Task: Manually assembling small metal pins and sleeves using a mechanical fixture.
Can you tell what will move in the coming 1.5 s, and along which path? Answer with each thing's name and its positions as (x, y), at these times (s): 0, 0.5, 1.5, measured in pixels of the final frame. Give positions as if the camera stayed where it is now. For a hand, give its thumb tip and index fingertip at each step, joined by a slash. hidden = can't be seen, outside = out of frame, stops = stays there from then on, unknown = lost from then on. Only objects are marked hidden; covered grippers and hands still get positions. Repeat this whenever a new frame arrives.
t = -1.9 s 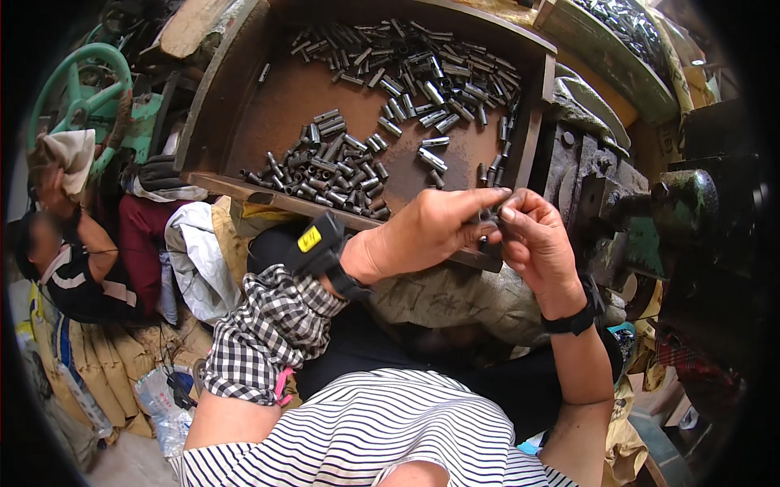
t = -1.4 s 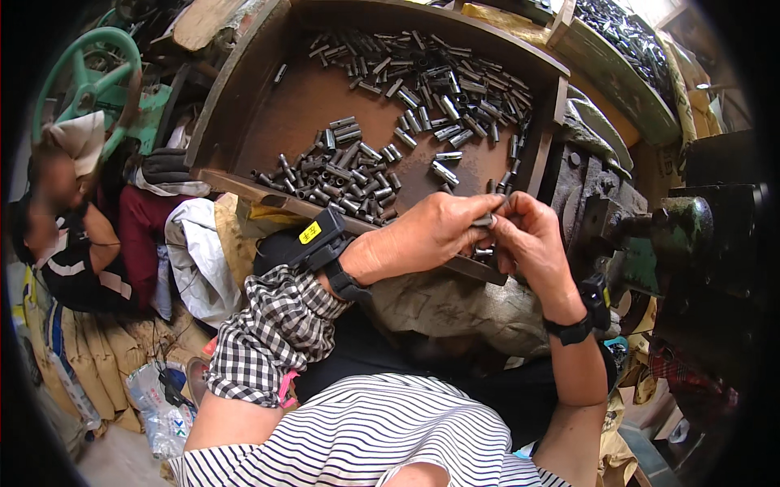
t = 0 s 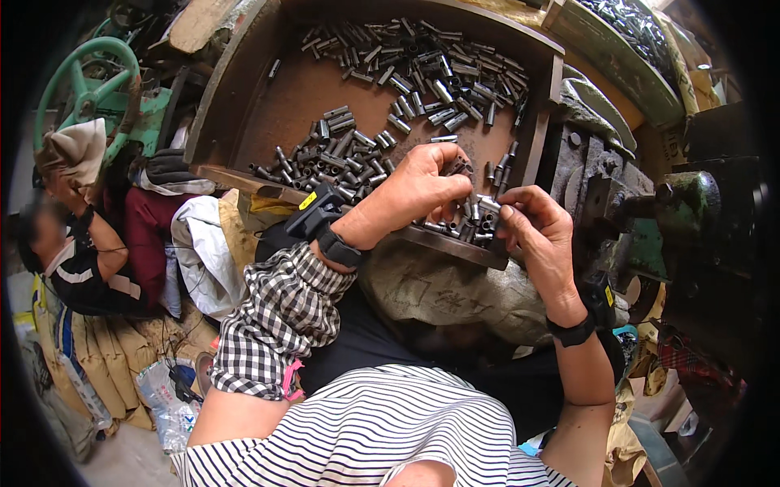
metal pin and sleeve: (458, 168) (459, 164) (463, 184)
left hand: (471, 187)/(472, 182) (474, 175)/(476, 175) (485, 199)/(480, 205)
right hand: (504, 209)/(504, 204) (515, 205)/(517, 198) (518, 208)/(521, 200)

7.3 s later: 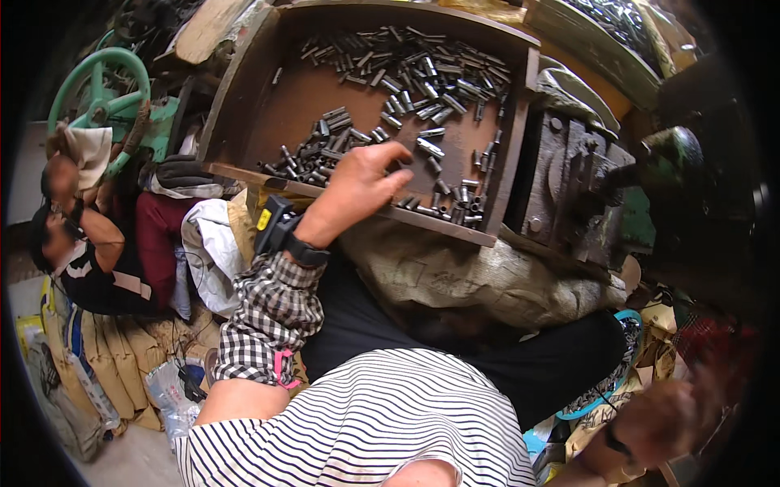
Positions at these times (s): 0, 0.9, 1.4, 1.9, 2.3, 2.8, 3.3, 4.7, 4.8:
press handwheel wrapped in red plaid cloth: (719, 345) (691, 320) stops
metal pin and sleeve: (430, 147) (434, 134) (476, 185) (469, 182) (482, 175) (483, 173) (481, 178) hidden hidden
left hand: (410, 172)/(407, 157) (423, 175)/(425, 173) (458, 164)/(452, 161) (463, 166)/(464, 167) (464, 168)/(473, 168) (464, 163)/(473, 165) (464, 162)/(471, 169) (435, 169)/(436, 157) (434, 174)/(432, 163)
right hand: (687, 406)/(721, 375) (443, 143)/(450, 134) (487, 181)/(485, 176) (489, 188)/(492, 180) (510, 171)/(505, 169) (511, 173)/(506, 173) (506, 176)/(504, 174) (465, 208)/(455, 201) (468, 204)/(462, 196)

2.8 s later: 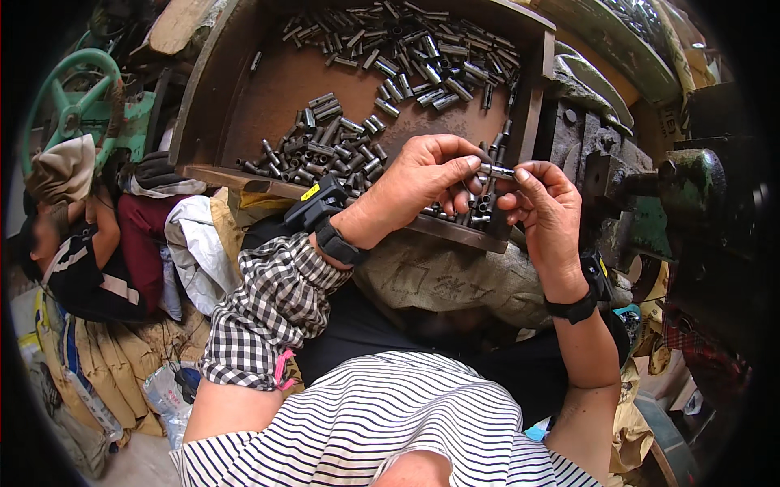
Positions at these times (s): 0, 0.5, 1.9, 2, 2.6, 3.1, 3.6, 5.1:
metal pin and sleeve: (497, 172) (494, 177) hidden hidden hidden (462, 157) (468, 158) hidden
left hand: (476, 160)/(485, 161) (475, 158)/(482, 165) (439, 163)/(440, 150) (437, 168)/(436, 156) (452, 188)/(451, 179) (486, 168)/(483, 170) (482, 171)/(488, 169) (463, 166)/(480, 134)
right hand: (526, 171)/(520, 170) (522, 176)/(519, 172) (473, 207)/(462, 199) (477, 203)/(471, 195) (490, 198)/(499, 173) (499, 200)/(500, 171) (521, 177)/(518, 174) (502, 168)/(501, 153)

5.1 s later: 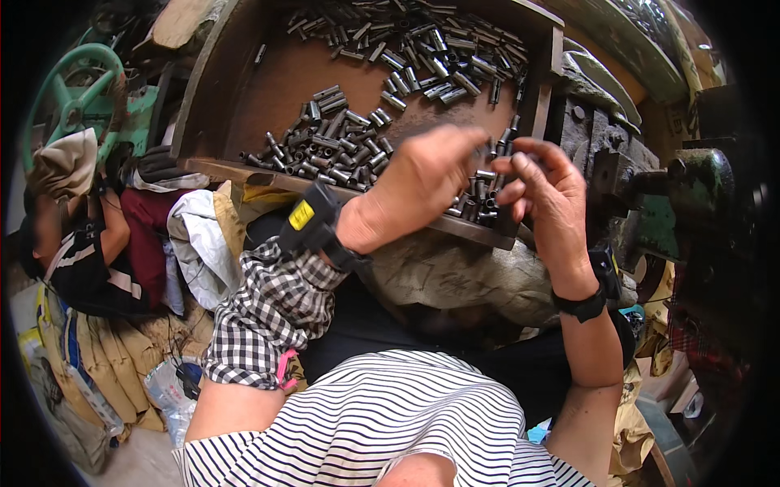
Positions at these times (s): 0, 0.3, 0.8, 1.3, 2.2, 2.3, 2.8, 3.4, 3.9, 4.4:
metal pin and sleeve: hidden (400, 106) hidden hidden (472, 155) (469, 149) (467, 147) (475, 156) (468, 159) (457, 146)
metal pin and sleeve: hidden (412, 106) hidden hidden (491, 161) (490, 157) (484, 150) (492, 155) (480, 160) (470, 148)
metal pin and sleeve: hidden hidden (490, 184) (495, 187) (507, 178) (507, 176) (506, 178) (512, 187) (510, 185) (495, 182)
left hand: (472, 161)/(490, 129) (418, 111)/(427, 109) (447, 189)/(430, 175) (436, 188)/(422, 173) (495, 178)/(492, 172) (492, 168)/(491, 164) (487, 159)/(491, 164) (500, 169)/(500, 175) (501, 175)/(496, 176) (487, 165)/(484, 164)
right hand: (512, 164)/(511, 148) (465, 184)/(465, 180) (495, 191)/(508, 178) (500, 202)/(513, 188) (528, 184)/(526, 176) (529, 184)/(527, 176) (531, 182)/(528, 175) (529, 186)/(531, 183) (531, 188)/(532, 180) (509, 187)/(506, 177)

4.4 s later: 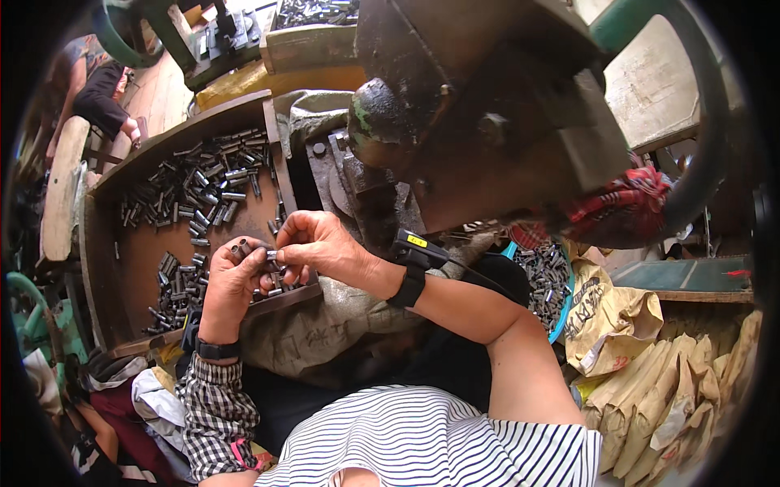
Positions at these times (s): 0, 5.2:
press handwheel wrapped in red plaid cloth: (615, 205) (599, 211)
left hand: (261, 250)/(263, 248) (338, 183)/(339, 181)
right hand: (278, 253)/(278, 247) (635, 223)/(632, 196)

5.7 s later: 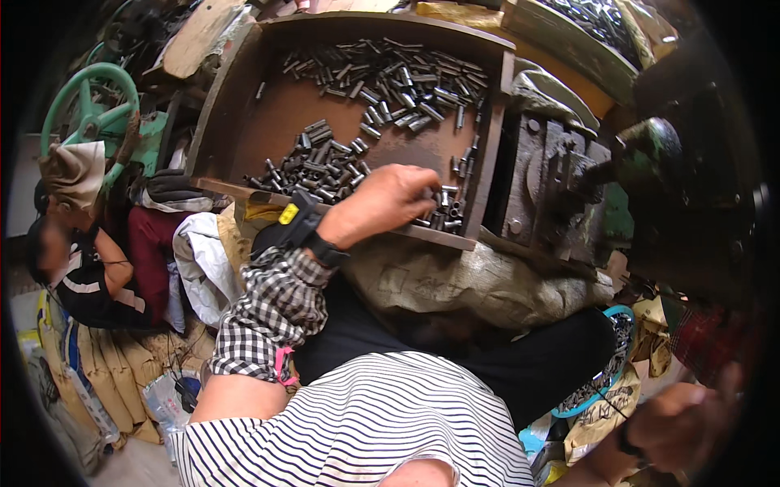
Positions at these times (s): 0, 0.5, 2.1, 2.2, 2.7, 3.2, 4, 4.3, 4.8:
metal pin and sleeve: hidden hidden (464, 229) (464, 229) (458, 266) (415, 185) hidden hidden (410, 200)
shiny metal sleeve: hidden hidden hidden hidden hidden hidden (459, 154) (461, 196) (449, 209)
left hand: (420, 203)/(422, 187) (433, 204)/(433, 196) (448, 215)/(456, 213) (450, 218)/(458, 215) (456, 270)/(457, 259) (417, 194)/(430, 185) (424, 198)/(412, 186) (437, 187)/(418, 184) (432, 204)/(435, 196)

